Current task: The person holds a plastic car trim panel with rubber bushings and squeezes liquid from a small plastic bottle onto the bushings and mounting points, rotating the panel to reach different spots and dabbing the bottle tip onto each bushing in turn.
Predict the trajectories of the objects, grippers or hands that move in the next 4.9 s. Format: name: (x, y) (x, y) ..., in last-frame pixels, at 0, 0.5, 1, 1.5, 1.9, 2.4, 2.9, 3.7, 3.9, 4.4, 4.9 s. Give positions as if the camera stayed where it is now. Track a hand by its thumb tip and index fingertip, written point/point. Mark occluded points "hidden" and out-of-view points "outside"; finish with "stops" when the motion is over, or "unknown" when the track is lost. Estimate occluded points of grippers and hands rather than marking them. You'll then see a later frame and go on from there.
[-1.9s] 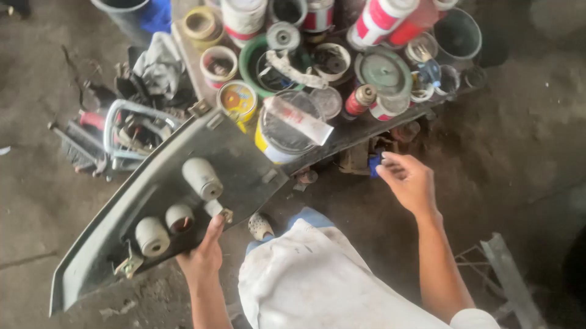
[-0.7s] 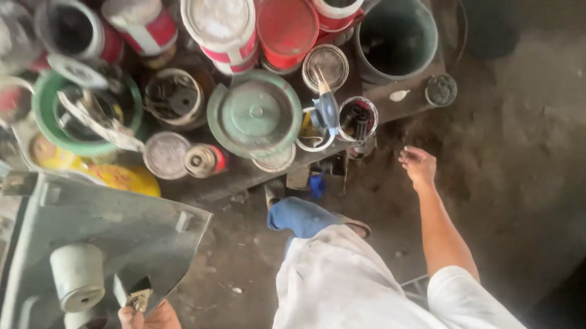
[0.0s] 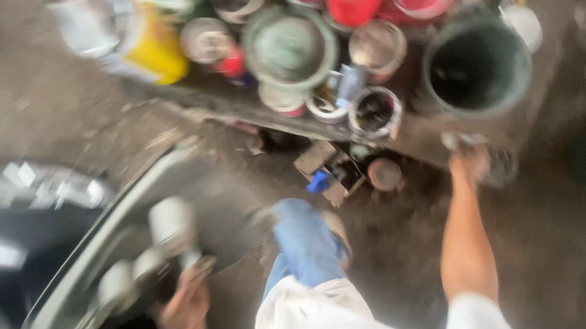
gray plastic car trim panel: (151, 239) (298, 247) (422, 210) (419, 218) (427, 222) (427, 220) (424, 221) (411, 203) (411, 203) (417, 201) (417, 127)
small white squeeze bottle: (453, 141) outside hidden hidden hidden hidden hidden hidden hidden hidden hidden
left hand: (190, 273)/(200, 262) (373, 296)/(359, 268) (479, 291)/(452, 253) (502, 319)/(482, 284) (509, 328)/(497, 295) outside/(514, 296) outside/(510, 297) (485, 299)/(493, 274) (490, 297)/(492, 270) (499, 311)/(481, 275) (471, 232)/(446, 188)
right hand: (463, 148)/(469, 141) (554, 230)/(555, 204) outside outside outside outside outside outside outside outside outside

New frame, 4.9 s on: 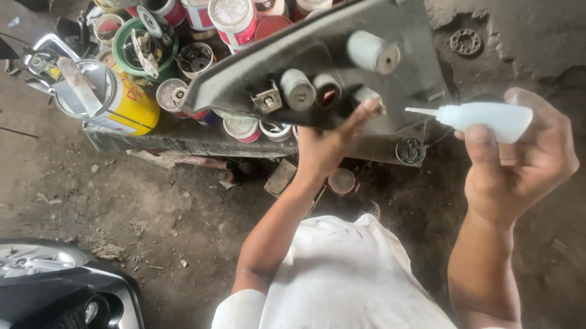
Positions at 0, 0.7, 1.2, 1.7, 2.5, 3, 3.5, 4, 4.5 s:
gray plastic car trim panel: (337, 66) (362, 91) (349, 97) (348, 113) (352, 131) (357, 137) (346, 138) stops
small white squeeze bottle: (483, 120) (436, 122) (487, 123) (483, 159) (477, 165) (473, 203) (386, 211) (354, 194) (356, 195)
left hand: (373, 109)/(362, 99) (400, 149)/(393, 133) (379, 149)/(370, 131) (371, 168)/(361, 167) (342, 186)/(325, 151) (305, 177)/(304, 141) (293, 182)/(293, 145) (295, 186)/(303, 140) (292, 187)/(298, 150)
right hand: (478, 129)/(508, 105) (429, 124)/(454, 91) (486, 131)/(509, 106) (490, 168)/(504, 148) (470, 179)/(492, 163) (458, 216)/(490, 199) (402, 233)/(401, 200) (394, 221)/(372, 196) (391, 222)/(370, 198)

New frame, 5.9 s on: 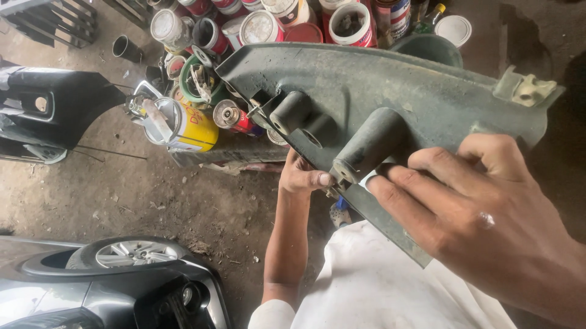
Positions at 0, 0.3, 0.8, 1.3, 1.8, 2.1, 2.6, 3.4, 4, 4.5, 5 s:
gray plastic car trim panel: (377, 128) (367, 121) (347, 112) (290, 139) (285, 158) (290, 155) (298, 140) (307, 141) (343, 119) (343, 104) (335, 109)
small white squeeze bottle: (369, 180) (406, 176) (530, 122) (432, 119) (424, 110) (424, 110) (424, 110) (424, 110) hidden hidden hidden
left hand: (325, 180)/(330, 142) (323, 173)/(317, 135) (337, 158)/(318, 132) (309, 177)/(298, 164) (301, 192)/(282, 173) (306, 191)/(288, 174) (318, 174)/(304, 160) (326, 174)/(310, 156) (359, 159)/(339, 142) (379, 153)/(365, 135) (374, 155)/(363, 143)
right hand: (410, 203)/(386, 179) (429, 202)/(417, 175) (515, 139)/(534, 124) (428, 131)/(434, 123) (454, 132)/(461, 118) (482, 133)/(488, 125) (486, 124)/(491, 121) (486, 130)/(491, 124) (522, 55)/(527, 48) (377, 120)/(379, 115) (372, 126)/(372, 121)

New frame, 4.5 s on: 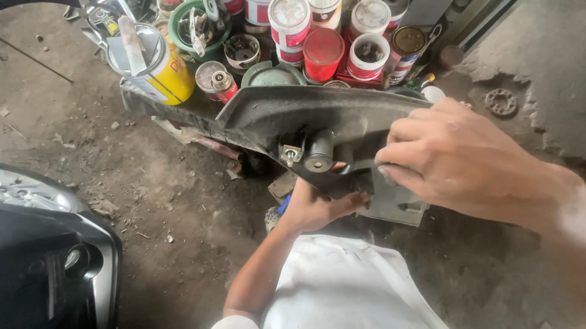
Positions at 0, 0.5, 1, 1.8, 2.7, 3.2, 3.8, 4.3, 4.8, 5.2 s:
gray plastic car trim panel: (346, 139) (339, 140) (337, 142) (336, 142) (334, 141) (332, 141) (332, 141) (332, 140) (321, 138) (318, 138)
left hand: (363, 199)/(354, 176) (360, 200)/(353, 184) (359, 200)/(354, 172) (360, 201)/(357, 172) (360, 201)/(356, 180) (359, 202)/(355, 185) (361, 201)/(357, 182) (364, 199)/(356, 180) (359, 183)/(349, 169) (360, 188)/(353, 167)
right hand: (389, 173)/(390, 168) (379, 175)/(379, 170) (372, 174)/(380, 168) (375, 176)/(382, 170) (368, 175)/(377, 169) (367, 176)/(375, 170) (386, 174)/(376, 168) (385, 169)/(380, 169) (380, 210)/(365, 152) (373, 219)/(355, 152)

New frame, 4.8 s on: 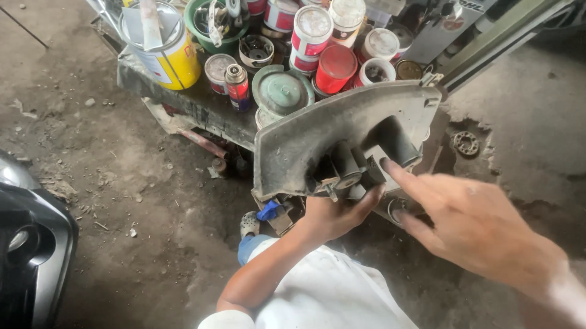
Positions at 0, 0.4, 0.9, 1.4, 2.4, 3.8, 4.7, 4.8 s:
gray plastic car trim panel: (350, 142) (348, 142) (347, 142) (347, 142) (351, 129) (269, 143) (376, 142) (376, 140)
left hand: (382, 189)/(373, 174) (383, 193)/(378, 173) (384, 195)/(378, 173) (383, 196)/(381, 180) (363, 174)/(352, 149) (295, 189)/(294, 166) (336, 175)/(336, 136) (335, 173)/(337, 136)
right hand: (400, 216)/(390, 161) (387, 225)/(377, 161) (390, 222)/(380, 159) (388, 221)/(382, 160) (409, 214)/(413, 169) (401, 218)/(403, 216) (430, 189)/(432, 177) (420, 185)/(426, 181)

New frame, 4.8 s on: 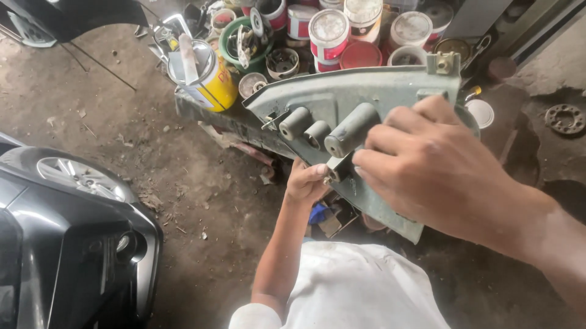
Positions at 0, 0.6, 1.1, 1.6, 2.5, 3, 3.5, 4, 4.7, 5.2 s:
gray plastic car trim panel: (366, 133) (362, 130) (363, 129) (359, 132) (358, 132) (356, 144) (358, 150) (357, 150) (363, 154) (364, 154)
left hand: (323, 169)/(329, 133) (319, 166)/(329, 135) (320, 163)/(330, 135) (318, 166)/(329, 138) (318, 168)/(328, 143) (317, 170)/(332, 153) (319, 174)/(335, 155) (318, 176)/(336, 159) (319, 181)/(335, 159) (318, 188)/(329, 157)
right hand: (368, 175)/(375, 170) (350, 165)/(375, 170) (351, 166)/(373, 167) (348, 165)/(376, 171) (349, 167)/(369, 168) (349, 170)/(365, 169) (347, 173)/(360, 170) (349, 172)/(365, 169) (359, 186)/(369, 181) (378, 183)/(369, 163)

